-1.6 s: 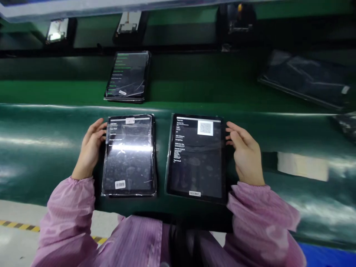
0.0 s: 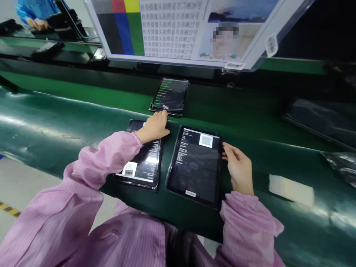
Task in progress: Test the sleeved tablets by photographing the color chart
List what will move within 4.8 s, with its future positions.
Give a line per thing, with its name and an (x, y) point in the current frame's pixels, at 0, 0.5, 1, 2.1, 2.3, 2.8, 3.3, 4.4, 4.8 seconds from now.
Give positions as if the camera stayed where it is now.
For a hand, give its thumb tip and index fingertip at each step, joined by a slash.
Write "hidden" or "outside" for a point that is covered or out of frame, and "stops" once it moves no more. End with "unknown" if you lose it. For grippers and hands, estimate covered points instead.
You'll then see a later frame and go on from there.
black tablet with one barcode label: (196, 165) (196, 165) (196, 165) (194, 163) (194, 163) (197, 163) (182, 145) (164, 71) (161, 69)
left hand: (164, 130)/(167, 117) (162, 135)/(166, 123) (151, 172)/(154, 158) (169, 186)/(168, 163) (170, 186)/(170, 162) (175, 190)/(175, 171) (146, 182)/(154, 158) (146, 172)/(102, 139) (145, 170)/(102, 138)
right hand: (223, 145)/(222, 144) (231, 151)/(226, 147) (216, 162)/(221, 152) (204, 165)/(218, 152) (204, 165)/(219, 152) (203, 165)/(222, 151) (188, 147)/(213, 122) unknown

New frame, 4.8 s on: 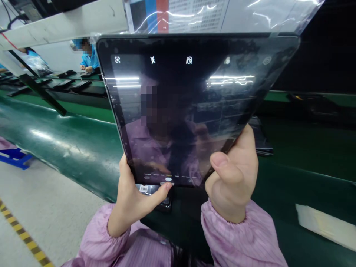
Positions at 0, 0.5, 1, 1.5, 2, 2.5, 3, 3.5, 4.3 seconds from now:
black tablet with one barcode label: (184, 108) (185, 108) (191, 104) (201, 146) (215, 183) stops
sleeved tablet with two labels: (155, 194) (155, 194) (155, 194) (155, 194) (154, 171) (155, 168) (154, 167) (157, 154) (217, 113)
left hand: (168, 179)/(140, 150) (167, 178)/(135, 147) (172, 186)/(134, 147) (165, 187)/(155, 150) (152, 166)/(139, 147) (148, 171)/(137, 152) (146, 181)/(133, 160) (147, 175)/(128, 151) (181, 187)/(127, 148)
right hand: (211, 145)/(221, 114) (209, 143)/(219, 118) (217, 144)/(223, 112) (233, 141)/(231, 124) unknown

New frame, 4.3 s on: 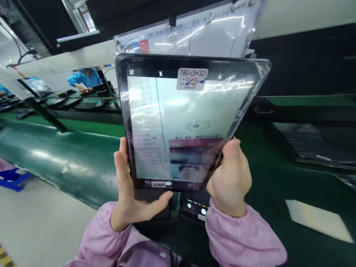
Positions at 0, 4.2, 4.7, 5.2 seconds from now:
sleeved tablet with two labels: (182, 122) (149, 183) stops
tablet in wrinkled plastic sleeve: (311, 145) hidden hidden (106, 180)
pale yellow-white foam pad: (318, 220) (318, 220) (299, 214) (243, 196)
right hand: (232, 135)/(206, 123) (195, 211)/(193, 198) (296, 214)/(285, 194) (241, 203)/(240, 188)

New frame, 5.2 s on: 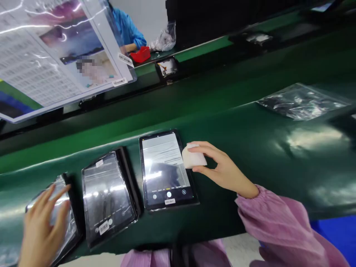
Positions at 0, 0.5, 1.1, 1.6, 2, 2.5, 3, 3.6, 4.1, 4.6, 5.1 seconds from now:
pale yellow-white foam pad: (193, 156) (192, 156) (155, 156) (117, 171) (118, 171) (112, 173) (168, 156) (221, 140) stops
left hand: (71, 201)/(71, 183) (168, 215)/(170, 194) (98, 213)/(70, 197) (105, 213)/(75, 194) (105, 213)/(73, 195) (87, 184)/(82, 167) (111, 170)/(120, 157) (122, 169)/(122, 161) (99, 166)/(106, 164) (82, 198)/(96, 189) (92, 199)/(104, 191)
right hand: (191, 166)/(187, 152) (190, 164)/(188, 154) (153, 169)/(153, 157) (115, 179)/(110, 176) (115, 179)/(108, 177) (118, 180)/(106, 180) unknown

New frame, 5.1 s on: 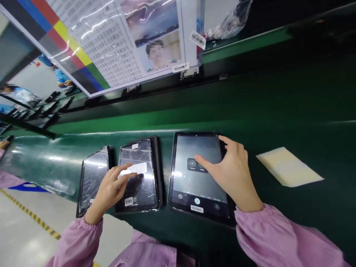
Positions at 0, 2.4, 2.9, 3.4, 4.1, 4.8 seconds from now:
black tablet with one barcode label: (199, 174) (257, 101) (270, 89) stops
sleeved tablet with two labels: (138, 176) hidden (179, 108) stops
tablet in wrinkled plastic sleeve: (93, 180) (93, 180) (93, 180) (104, 177) (180, 177) (180, 173)
right hand: (196, 153)/(220, 137) (230, 128)/(241, 115) (222, 131)/(233, 118) (201, 134)/(200, 124) (195, 144)/(197, 136) (195, 148)/(197, 140)

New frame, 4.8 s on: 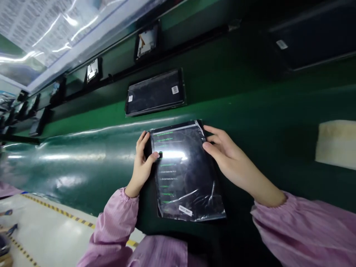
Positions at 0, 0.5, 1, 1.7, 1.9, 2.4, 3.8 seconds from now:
tablet in wrinkled plastic sleeve: (185, 171) (186, 173) (187, 174) (183, 171) (181, 171) (182, 170) (189, 164)
left hand: (156, 151)/(151, 134) (156, 148)/(150, 133) (153, 148)/(150, 133) (147, 148)/(150, 133) (146, 148)/(150, 133) (148, 148)/(150, 133) (151, 147)/(153, 134)
right hand: (202, 142)/(203, 129) (203, 141)/(203, 130) (203, 140)/(203, 132) (202, 142)/(203, 131) (202, 140)/(201, 131) (201, 142)/(200, 131) (212, 149)/(205, 137)

